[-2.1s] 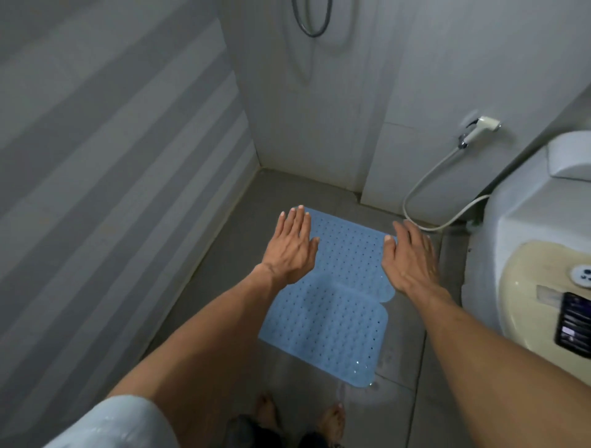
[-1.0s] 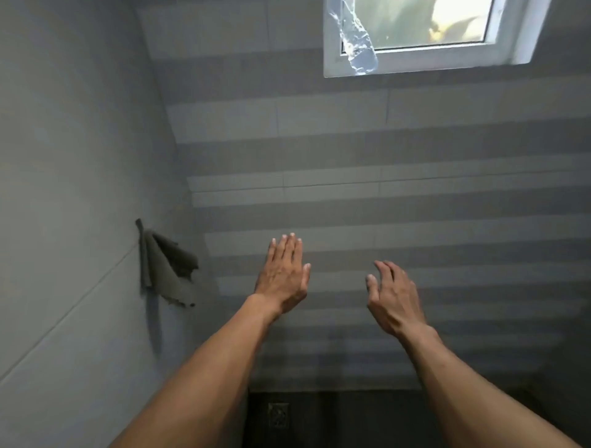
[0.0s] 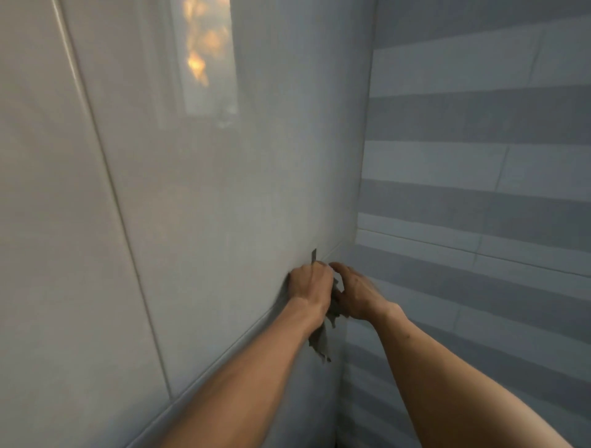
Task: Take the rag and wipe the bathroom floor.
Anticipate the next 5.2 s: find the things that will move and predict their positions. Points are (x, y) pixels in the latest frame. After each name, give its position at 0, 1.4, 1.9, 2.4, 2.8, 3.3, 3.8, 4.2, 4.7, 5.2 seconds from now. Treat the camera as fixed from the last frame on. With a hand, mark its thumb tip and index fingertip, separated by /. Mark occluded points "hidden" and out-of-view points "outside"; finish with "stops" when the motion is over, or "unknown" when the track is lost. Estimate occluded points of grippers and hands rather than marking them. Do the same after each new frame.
frayed gray-brown rag: (327, 312) outside outside outside outside outside outside outside outside outside
left hand: (319, 274)/(316, 268) (583, 447)/outside outside outside outside outside outside outside outside outside
right hand: (326, 291)/(331, 264) outside outside outside outside outside outside outside outside outside

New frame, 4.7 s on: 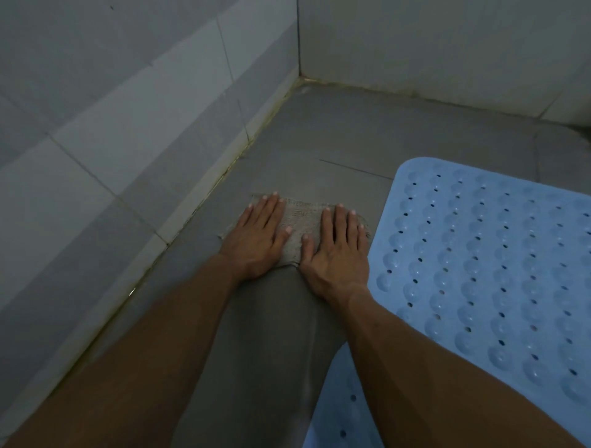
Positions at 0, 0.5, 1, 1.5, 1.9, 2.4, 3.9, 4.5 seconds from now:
frayed gray-brown rag: (297, 233) (301, 213) (305, 213) (340, 152) (366, 130) (448, 132) outside outside
left hand: (287, 227)/(280, 198) (290, 211)/(284, 184) (291, 211)/(283, 186) (330, 147)/(319, 132) (357, 125)/(341, 111) (438, 126)/(419, 109) outside outside
right hand: (309, 233)/(332, 206) (312, 217)/(334, 193) (311, 225)/(334, 199) (349, 156)/(364, 137) (379, 129)/(383, 111) (465, 128)/(466, 112) outside outside

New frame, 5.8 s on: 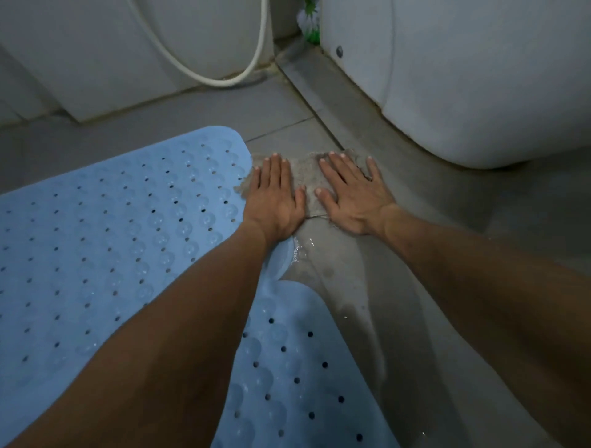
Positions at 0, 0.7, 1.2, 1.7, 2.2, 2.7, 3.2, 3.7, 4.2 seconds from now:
frayed gray-brown rag: (308, 187) (337, 242) (425, 352) outside outside outside outside outside hidden
left hand: (299, 187)/(280, 163) (330, 242)/(309, 209) (419, 350)/(396, 295) outside outside outside outside outside unknown
right hand: (320, 188)/(324, 157) (352, 250)/(362, 214) (449, 382)/(451, 327) outside outside outside outside outside unknown

